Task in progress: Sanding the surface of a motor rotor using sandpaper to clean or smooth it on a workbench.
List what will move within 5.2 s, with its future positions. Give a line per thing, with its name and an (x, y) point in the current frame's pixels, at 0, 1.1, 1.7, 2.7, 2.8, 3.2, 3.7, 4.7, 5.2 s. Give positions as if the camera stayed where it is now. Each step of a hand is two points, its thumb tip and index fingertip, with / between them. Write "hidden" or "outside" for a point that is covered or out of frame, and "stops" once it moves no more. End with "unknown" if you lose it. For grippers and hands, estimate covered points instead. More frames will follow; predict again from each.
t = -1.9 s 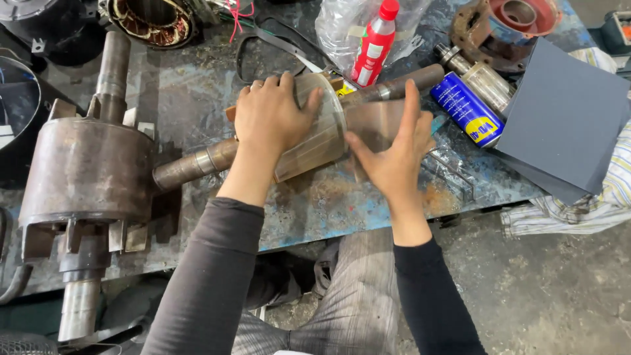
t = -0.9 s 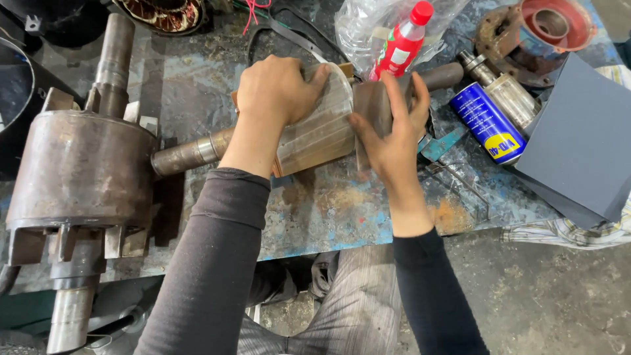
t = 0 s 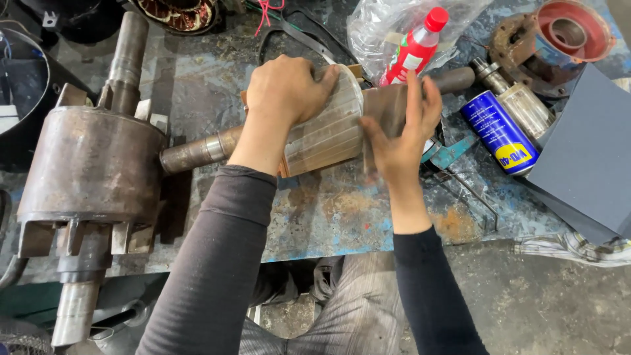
rusty motor rotor with orange fins: (313, 122) (316, 115) (314, 130) (333, 175) (333, 174) (331, 183) (333, 188) (329, 186) (330, 192)
worn piece of sandpaper: (389, 120) (375, 58) (349, 42) (406, 127) (400, 114) (383, 87) (378, 86) stops
left hand: (338, 67)/(305, 96) (331, 56)/(298, 84) (334, 86)/(311, 90) (394, 197)/(345, 125) (395, 201)/(347, 129) (387, 216)/(351, 140) (391, 220)/(357, 147) (378, 202)/(357, 147) (378, 211)/(359, 152)
right hand: (362, 117)/(411, 75) (338, 60)/(388, 6) (318, 43)/(342, 12) (371, 129)/(393, 102) (364, 121)/(384, 96) (344, 105)/(364, 91) (339, 107)/(358, 85) (348, 107)/(365, 91) (341, 115)/(355, 106)

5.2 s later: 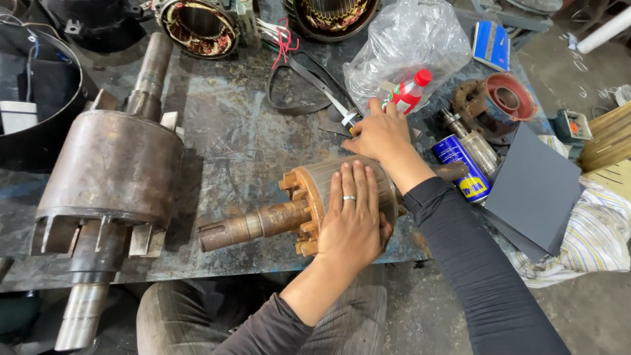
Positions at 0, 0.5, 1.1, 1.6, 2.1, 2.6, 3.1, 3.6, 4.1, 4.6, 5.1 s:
rusty motor rotor with orange fins: (341, 204) (341, 203) (340, 197) (338, 184) (339, 181) (339, 181) (337, 177) (337, 177) (337, 174) (331, 168) (331, 166)
worn piece of sandpaper: (373, 120) (379, 127) (389, 136) (405, 168) (415, 178) (410, 192) (406, 180) (402, 159) (399, 181) (397, 131) (395, 170)
left hand: (382, 222)/(368, 172) (383, 215)/(366, 167) (378, 198)/(360, 156) (368, 165)/(349, 140) (362, 154)/(345, 144) (361, 152)/(346, 143) (361, 149)/(344, 141) (364, 148)/(343, 138) (361, 138)/(343, 136) (353, 127)/(336, 140) (343, 128)/(335, 137)
right hand: (343, 142)/(353, 137) (347, 141)/(358, 137) (371, 149)/(373, 148) (388, 175)/(388, 158) (407, 201)/(407, 174) (413, 179)/(408, 186) (396, 171)/(395, 165) (384, 150)/(393, 148) (387, 181)/(390, 188) (381, 138)/(394, 155) (382, 171)/(389, 185)

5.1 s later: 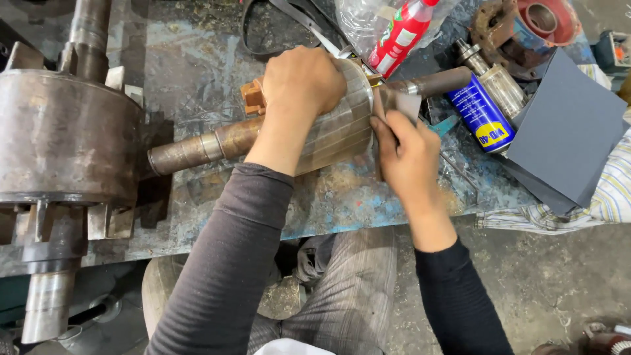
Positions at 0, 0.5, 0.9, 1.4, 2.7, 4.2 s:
rusty motor rotor with orange fins: (317, 118) (320, 123) (324, 130) (325, 134) (330, 127) (317, 85)
worn piece of sandpaper: (393, 116) (358, 34) (357, 21) (394, 108) (386, 174) (393, 174)
left hand: (328, 68)/(321, 81) (333, 74)/(321, 86) (345, 82)/(327, 88) (347, 76)/(330, 82) (358, 124)/(376, 102) (344, 52)/(324, 37)
right hand: (377, 119)/(386, 136) (350, 39)/(372, 58) (347, 29)/(379, 49) (382, 121)/(383, 133) (395, 167)/(391, 164) (404, 172)/(402, 157)

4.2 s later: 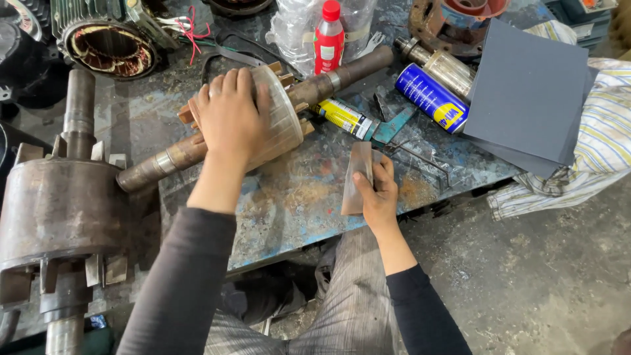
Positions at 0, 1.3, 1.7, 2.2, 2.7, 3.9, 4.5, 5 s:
rusty motor rotor with orange fins: (251, 118) (237, 95) (231, 95) (247, 115) (246, 114) (250, 111) (287, 179) (291, 176)
worn piece of sandpaper: (360, 178) (349, 183) (365, 186) (444, 129) (443, 113) stops
left hand: (264, 85)/(247, 78) (233, 28)/(222, 53) (158, 84)/(153, 68) (174, 130)/(180, 111) (183, 139)/(183, 121) (189, 127)/(192, 120) (213, 205)/(214, 209) (218, 197)/(221, 191)
right hand: (359, 174)/(358, 160) (348, 177)/(350, 170) (363, 177)/(368, 176) (375, 119)/(378, 83) (335, 116)/(350, 90) (360, 96)/(366, 93) (426, 153)/(427, 157) (413, 161)/(398, 143)

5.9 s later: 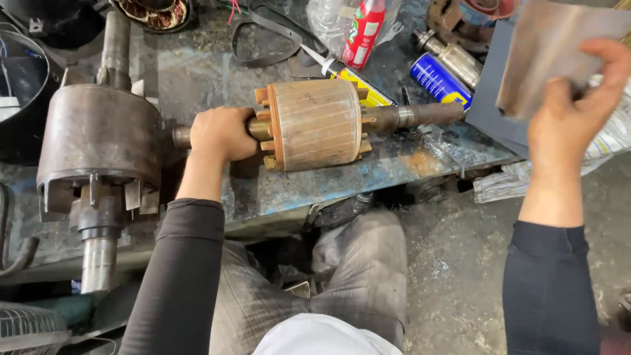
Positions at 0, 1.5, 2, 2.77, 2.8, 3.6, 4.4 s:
worn piece of sandpaper: (557, 57) (346, 123) (343, 111) (403, 148) (401, 149) (377, 145) (386, 150)
left hand: (244, 142)/(254, 130) (299, 85)/(297, 87) (295, 83)/(295, 90) (313, 97)/(316, 88) (319, 103)/(322, 93) (373, 148)/(354, 89) (356, 139)/(356, 112)
right hand: (561, 88)/(585, 54) (323, 155)/(355, 97) (336, 144)/(342, 79) (439, 161)/(419, 115) (437, 160)/(417, 116) (380, 153)/(385, 136) (412, 173)/(411, 133)

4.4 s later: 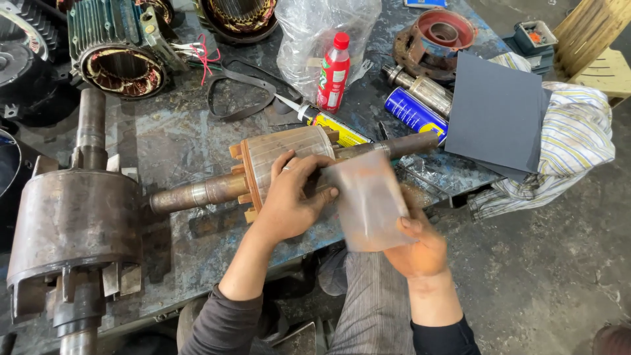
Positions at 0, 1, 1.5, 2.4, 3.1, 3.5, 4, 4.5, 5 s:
rusty motor rotor with orange fins: (291, 173) (295, 172) (295, 175) (297, 181) (298, 182) (298, 186) (303, 184) (298, 184) (297, 183)
worn piece of sandpaper: (371, 201) (356, 145) (358, 152) (357, 146) (342, 124) (336, 121) (349, 136) (333, 110) (333, 108)
left hand: (339, 192)/(336, 166) (335, 142)/(319, 126) (335, 142)/(321, 126) (334, 136)/(308, 120) (317, 129)/(303, 134) (305, 135)/(300, 132) (309, 138)/(305, 137) (302, 136)/(302, 139) (300, 130)/(302, 130)
right hand: (399, 224)/(392, 183) (332, 156)/(356, 130) (331, 162)/(358, 132) (331, 155)/(358, 128) (323, 138)/(338, 114) (319, 131)/(331, 108) (333, 151)/(341, 129) (317, 122)/(322, 117) (337, 127)/(324, 130)

